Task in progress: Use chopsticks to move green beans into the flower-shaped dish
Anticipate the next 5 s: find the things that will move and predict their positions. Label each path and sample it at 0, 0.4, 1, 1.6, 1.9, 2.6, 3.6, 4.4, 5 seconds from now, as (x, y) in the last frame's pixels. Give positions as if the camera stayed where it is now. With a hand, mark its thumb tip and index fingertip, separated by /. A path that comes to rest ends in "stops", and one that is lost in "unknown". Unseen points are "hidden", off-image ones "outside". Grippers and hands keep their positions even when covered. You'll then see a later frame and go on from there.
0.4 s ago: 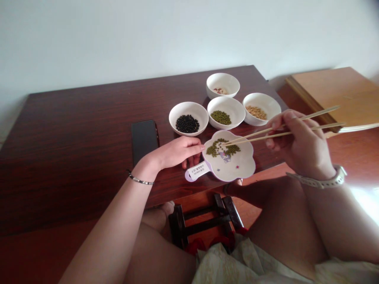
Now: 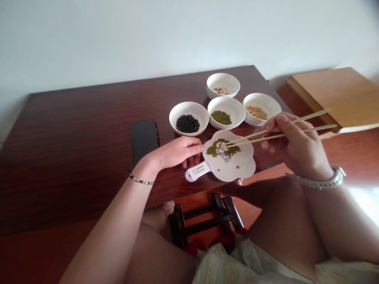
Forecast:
right hand: (271, 113)/(269, 133) (277, 110)/(274, 129) (269, 115)/(266, 134) (269, 114)/(267, 133) (269, 113)/(267, 133) (272, 112)/(269, 130) (269, 113)/(268, 130) (274, 111)/(274, 129) (277, 110)/(276, 129)

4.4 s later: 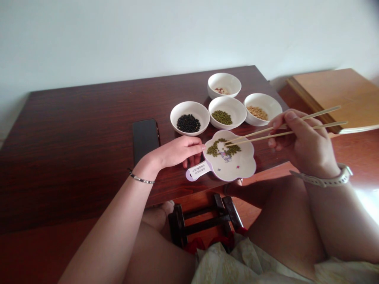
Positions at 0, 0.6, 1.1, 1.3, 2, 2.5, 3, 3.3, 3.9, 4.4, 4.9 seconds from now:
pair of wooden chopsticks: (284, 129) (285, 130) (307, 119) (299, 124) (284, 134) (284, 136) (286, 135) (286, 135) (300, 122) (292, 126) (279, 131)
right hand: (276, 111)/(275, 129) (279, 110)/(278, 130) (315, 99)/(303, 119) (300, 105)/(294, 124) (277, 114)/(279, 132) (275, 118)/(278, 136) (278, 117)/(279, 135) (278, 117)/(280, 135) (300, 102)/(298, 119) (292, 106)/(287, 123) (272, 113)/(271, 131)

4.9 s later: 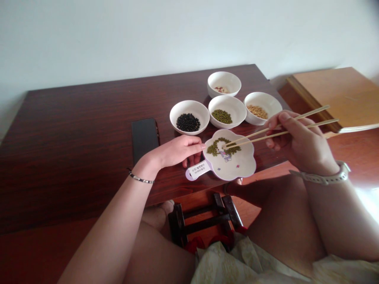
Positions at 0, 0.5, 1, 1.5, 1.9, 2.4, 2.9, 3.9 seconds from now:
pair of wooden chopsticks: (280, 130) (283, 128) (277, 130) (276, 130) (281, 127) (302, 118) (280, 131) (280, 131)
right hand: (272, 112)/(271, 130) (274, 110)/(276, 127) (269, 112)/(268, 129) (267, 113)/(267, 130) (280, 106)/(277, 125) (301, 100)/(298, 118) (273, 113)/(273, 129) (274, 111)/(273, 129)

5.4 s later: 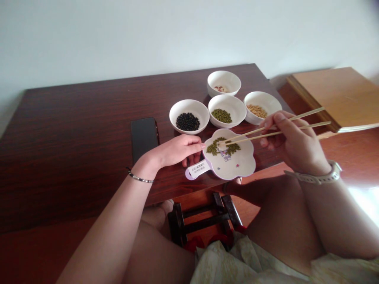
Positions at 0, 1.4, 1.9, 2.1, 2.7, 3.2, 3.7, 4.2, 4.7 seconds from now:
pair of wooden chopsticks: (276, 129) (278, 130) (275, 131) (287, 124) (280, 128) (272, 131) (278, 128) (279, 127) (269, 133)
right hand: (267, 112)/(267, 130) (272, 111)/(273, 128) (267, 114)/(270, 130) (286, 104)/(283, 122) (277, 108)/(274, 125) (264, 113)/(265, 130) (276, 109)/(274, 126) (280, 106)/(276, 124) (264, 113)/(265, 131)

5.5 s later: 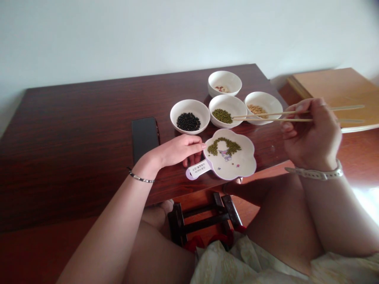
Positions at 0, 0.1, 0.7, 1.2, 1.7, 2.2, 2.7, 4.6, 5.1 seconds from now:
pair of wooden chopsticks: (298, 116) (300, 115) (272, 133) (271, 133) (279, 128) (289, 123) (289, 122) (303, 117) (322, 121)
right hand: (303, 99)/(299, 115) (309, 96)/(301, 113) (266, 114)/(267, 132) (266, 113)/(266, 132) (272, 112)/(275, 128) (289, 101)/(287, 122) (284, 105)/(282, 121) (316, 94)/(293, 114) unknown

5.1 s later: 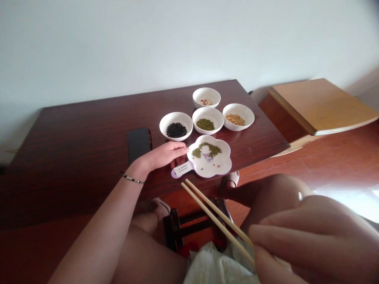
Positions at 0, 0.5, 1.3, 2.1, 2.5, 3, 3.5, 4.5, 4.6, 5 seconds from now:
pair of wooden chopsticks: (264, 128) (272, 133) (235, 137) (239, 130) (227, 134) (237, 137) (232, 138) (240, 130) (240, 129) (236, 138)

